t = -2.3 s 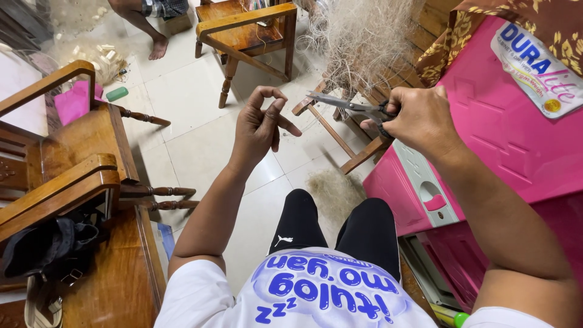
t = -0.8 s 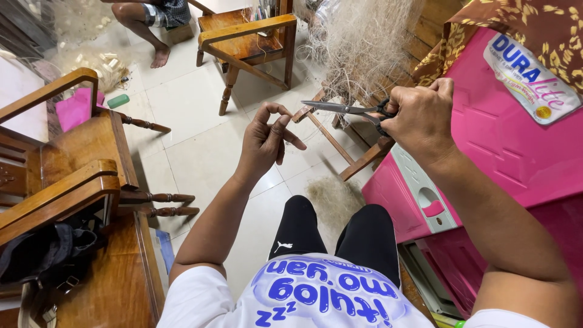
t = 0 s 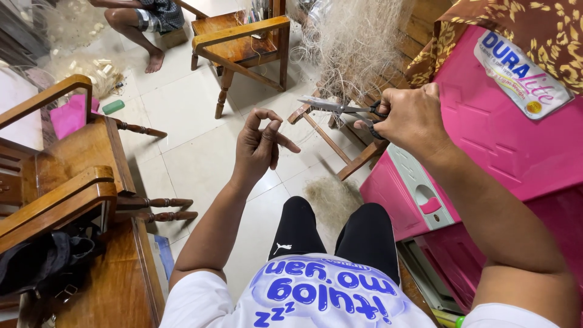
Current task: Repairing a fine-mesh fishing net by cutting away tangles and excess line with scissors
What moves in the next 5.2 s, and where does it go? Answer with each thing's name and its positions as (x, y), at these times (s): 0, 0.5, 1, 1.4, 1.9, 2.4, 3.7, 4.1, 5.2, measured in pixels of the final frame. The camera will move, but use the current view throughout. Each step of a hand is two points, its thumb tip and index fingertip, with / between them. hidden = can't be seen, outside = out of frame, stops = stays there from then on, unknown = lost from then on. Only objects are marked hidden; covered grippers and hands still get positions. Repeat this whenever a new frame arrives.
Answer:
black-handled metal scissors: (346, 109) (349, 108) (352, 98) (354, 96) (357, 97) (353, 98) (355, 96) (353, 94) (363, 81)
fine-mesh fishing net: (355, 50) (359, 44) (358, 45) (360, 41) (356, 36) (354, 43) (356, 43) (359, 36) (362, 32)
left hand: (274, 122)/(277, 121) (267, 120)/(270, 120) (265, 118)/(267, 117) (272, 120)/(274, 120) (276, 121)/(279, 121) (277, 121)/(279, 121) (273, 123)/(275, 123) (269, 124)/(272, 123) (262, 122)/(265, 121)
right hand: (373, 126)/(383, 117) (375, 120)/(386, 114) (389, 108)/(392, 104) (387, 104)/(395, 102) (389, 104)/(398, 101) (388, 103)/(395, 101) (386, 112)/(390, 106) (387, 107)/(390, 103) (398, 92)/(403, 91)

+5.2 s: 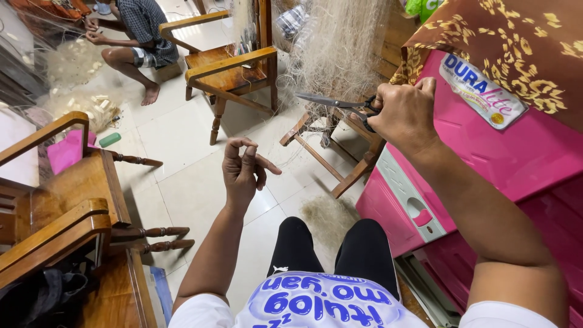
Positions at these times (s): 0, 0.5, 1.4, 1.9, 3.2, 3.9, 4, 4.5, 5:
black-handled metal scissors: (342, 104) (337, 100) (288, 162) (326, 201) (319, 220) (341, 218) (339, 217) (314, 212) (317, 211)
fine-mesh fishing net: (335, 62) (334, 62) (334, 59) (348, 78) (342, 81) (345, 90) (341, 91) (335, 84) (335, 85)
left hand: (249, 148)/(251, 146) (251, 148)/(254, 146) (241, 148)/(244, 147) (285, 136)/(283, 137) (328, 141)/(326, 138) (339, 138)/(340, 140) (336, 135)/(337, 138) (298, 134)/(300, 138) (303, 133)/(304, 139)
right hand: (375, 112)/(379, 111) (373, 99)/(378, 101) (290, 175)/(305, 149) (334, 191)/(354, 185) (341, 203)/(349, 199) (349, 199)/(364, 201) (346, 198)/(363, 200) (333, 189)/(340, 189) (338, 189)/(344, 189)

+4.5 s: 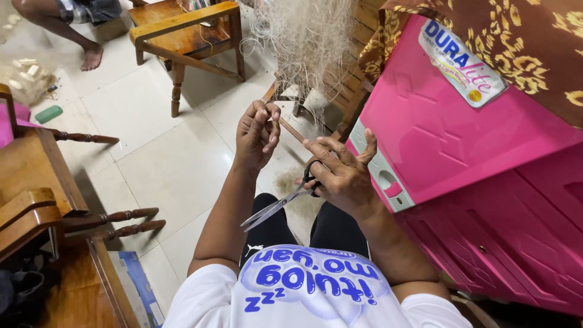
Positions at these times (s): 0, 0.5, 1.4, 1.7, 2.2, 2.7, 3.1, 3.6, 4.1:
black-handled metal scissors: (286, 200) (290, 198) (334, 159) (336, 161) (337, 168) (323, 156) (320, 157) stops
fine-mesh fishing net: (305, 50) (305, 51) (299, 55) (304, 59) (307, 56) (316, 43) (317, 45) (321, 40) (323, 40)
left hand: (264, 111)/(267, 115) (270, 110)/(272, 116) (287, 105)/(290, 110) (298, 103)/(299, 109) (308, 105)/(311, 112) (316, 107)/(317, 114) (318, 108)/(320, 114) (317, 106)/(319, 113) (315, 105)/(316, 111)
right hand: (306, 174)/(313, 173) (311, 172)/(317, 173) (322, 186)/(317, 189) (328, 191)/(313, 198) (334, 190)/(322, 207) (311, 180)/(311, 200) (306, 177)/(307, 199) (308, 175)/(309, 197) (306, 172)/(309, 196)

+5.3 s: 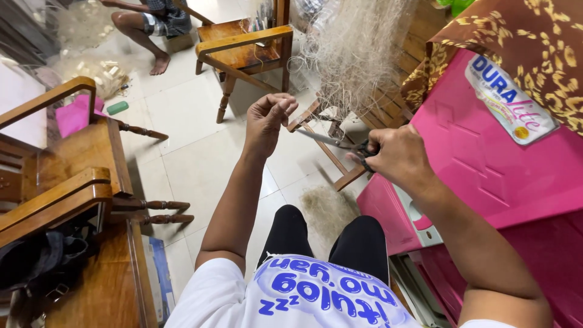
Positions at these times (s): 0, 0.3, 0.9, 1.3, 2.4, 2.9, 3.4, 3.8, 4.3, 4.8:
black-handled metal scissors: (341, 145) (350, 130) (360, 124) (358, 127) (344, 126) stops
fine-mesh fishing net: (357, 56) (355, 59) (357, 64) (357, 65) (356, 73) (356, 76) (357, 75) (360, 66) stops
left hand: (287, 100)/(287, 103) (290, 99)/(289, 105) (296, 103)/(296, 109) (300, 107)/(302, 114) (290, 104)/(317, 103) (287, 100)/(320, 102) (292, 101)/(322, 102) (304, 97)/(327, 99) (299, 97)/(327, 100) (299, 97)/(326, 100)
right hand: (365, 159)/(374, 154) (377, 148)/(383, 142) (372, 148)/(393, 146) (375, 149)/(390, 147) (369, 143)/(384, 142) (373, 147)/(384, 142) (373, 151)/(382, 141) (376, 144)/(383, 140) stops

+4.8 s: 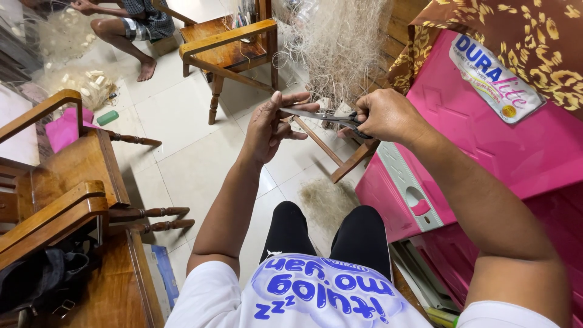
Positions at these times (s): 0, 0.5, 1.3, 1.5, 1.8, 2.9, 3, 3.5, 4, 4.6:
black-handled metal scissors: (328, 118) (348, 95) (359, 111) (359, 113) (363, 112) (350, 122) (348, 125) (344, 114) (336, 114) (336, 112)
left hand: (278, 93)/(307, 93) (298, 100)/(309, 96) (293, 87)/(298, 86) (293, 86)/(299, 85) (290, 87)/(295, 86) (274, 87)/(278, 86) stops
right hand: (362, 133)/(369, 127) (326, 126)/(335, 129) (333, 137)/(346, 134) (333, 139)/(347, 135) (336, 136)/(350, 132) (329, 139)/(346, 136) (327, 140)/(346, 136) (325, 133)/(345, 128) (338, 141)/(360, 132) (360, 136)/(375, 126)

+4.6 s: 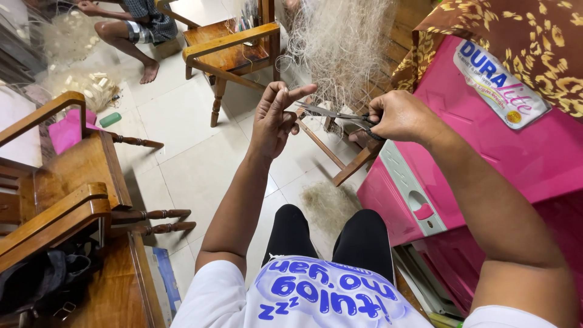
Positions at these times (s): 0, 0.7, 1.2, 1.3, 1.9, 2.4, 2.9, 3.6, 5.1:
black-handled metal scissors: (341, 116) (340, 107) (340, 105) (341, 104) (340, 110) (325, 145) (325, 141) (323, 134) (321, 139)
left hand: (282, 91)/(285, 90) (285, 91)/(288, 90) (287, 92)/(287, 99) (287, 92)/(287, 98) (284, 90)/(287, 89) (288, 91)/(292, 91) (290, 91)/(294, 91) (290, 92)/(294, 92) (296, 95)/(298, 95)
right hand: (364, 139)/(380, 130) (371, 123)/(388, 116) (354, 128)/(390, 106) (354, 127)/(390, 106) (368, 130)/(379, 126) (316, 167)/(330, 180) (314, 164)/(333, 178) (313, 157)/(331, 173) (313, 149)/(322, 178)

